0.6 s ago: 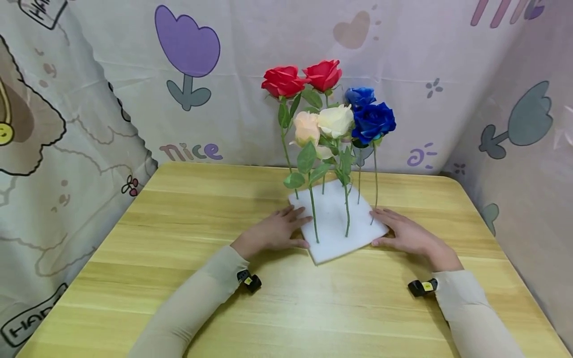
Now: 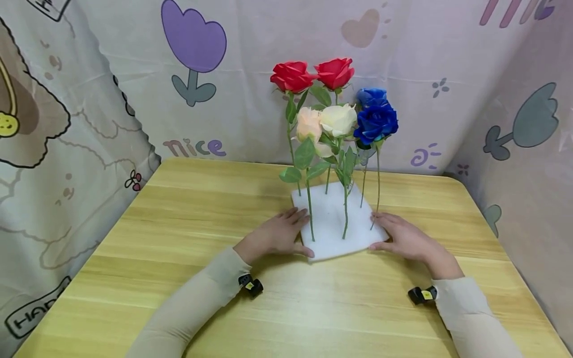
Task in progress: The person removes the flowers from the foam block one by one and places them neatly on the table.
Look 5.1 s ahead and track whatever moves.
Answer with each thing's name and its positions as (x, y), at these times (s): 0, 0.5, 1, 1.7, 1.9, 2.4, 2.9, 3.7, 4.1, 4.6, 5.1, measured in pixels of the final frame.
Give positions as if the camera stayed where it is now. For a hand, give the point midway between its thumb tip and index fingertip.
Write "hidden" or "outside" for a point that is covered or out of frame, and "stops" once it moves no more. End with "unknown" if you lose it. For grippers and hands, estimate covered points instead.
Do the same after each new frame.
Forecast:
white foam block: (337, 221) (331, 222) (324, 218) stops
peach rose: (307, 163) (295, 161) (287, 154) stops
white rose: (343, 164) (333, 165) (324, 161) stops
left hand: (307, 236) (299, 239) (287, 233) unknown
right hand: (367, 233) (362, 240) (347, 241) stops

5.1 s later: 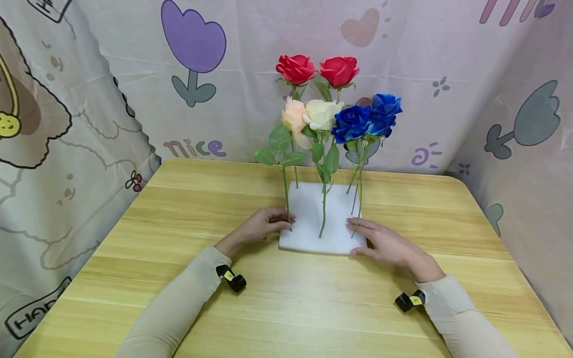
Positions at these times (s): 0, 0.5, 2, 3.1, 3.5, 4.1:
peach rose: (286, 152) (287, 152) (289, 152) (270, 138) (263, 138) (256, 141)
left hand: (287, 225) (287, 223) (288, 220) (276, 208) (268, 206) (262, 208)

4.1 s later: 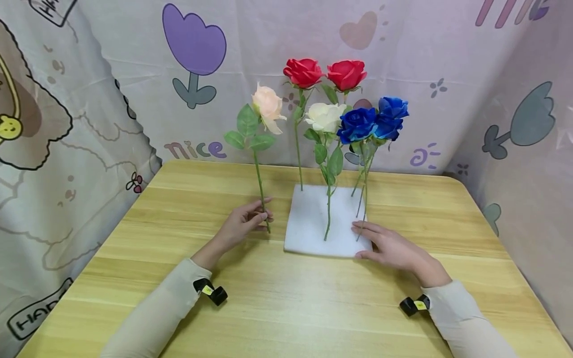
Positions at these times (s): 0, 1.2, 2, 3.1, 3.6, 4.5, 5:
peach rose: (256, 142) (265, 173) (273, 189) (282, 200) stops
left hand: (263, 208) (264, 217) (265, 224) (269, 232) (270, 235) (272, 236) (273, 228)

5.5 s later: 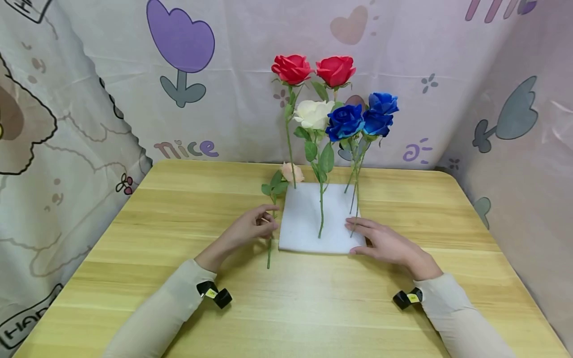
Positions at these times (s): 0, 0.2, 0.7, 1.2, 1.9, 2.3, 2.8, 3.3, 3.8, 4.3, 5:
left hand: (273, 218) (277, 215) (291, 209) (307, 212) (323, 217) (321, 222) stops

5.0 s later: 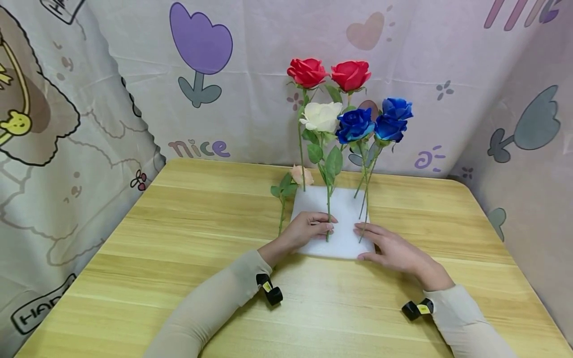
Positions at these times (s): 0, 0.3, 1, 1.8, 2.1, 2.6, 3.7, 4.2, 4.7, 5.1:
white rose: (325, 163) (325, 160) (318, 147) (298, 142) (293, 140) (284, 139) (270, 161) (263, 171) (261, 183) (263, 192)
left hand: (330, 226) (331, 224) (323, 210) (297, 205) (289, 203) (278, 200) (257, 212) (252, 217) (249, 222) (249, 228)

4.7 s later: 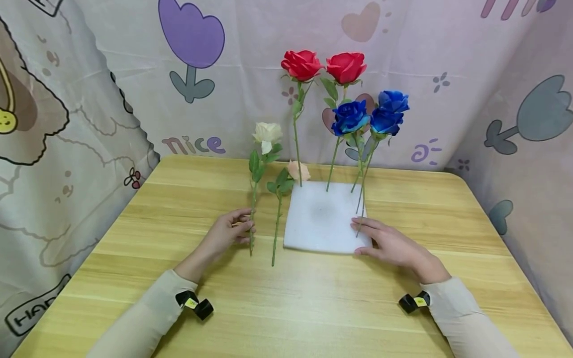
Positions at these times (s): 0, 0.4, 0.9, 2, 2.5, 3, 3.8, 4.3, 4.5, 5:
white rose: (257, 179) (259, 188) (263, 198) (262, 203) (258, 203) (262, 205) stops
left hand: (245, 219) (245, 225) (248, 232) (250, 234) (250, 233) (250, 234) (250, 232) (257, 228) (262, 226) (277, 219)

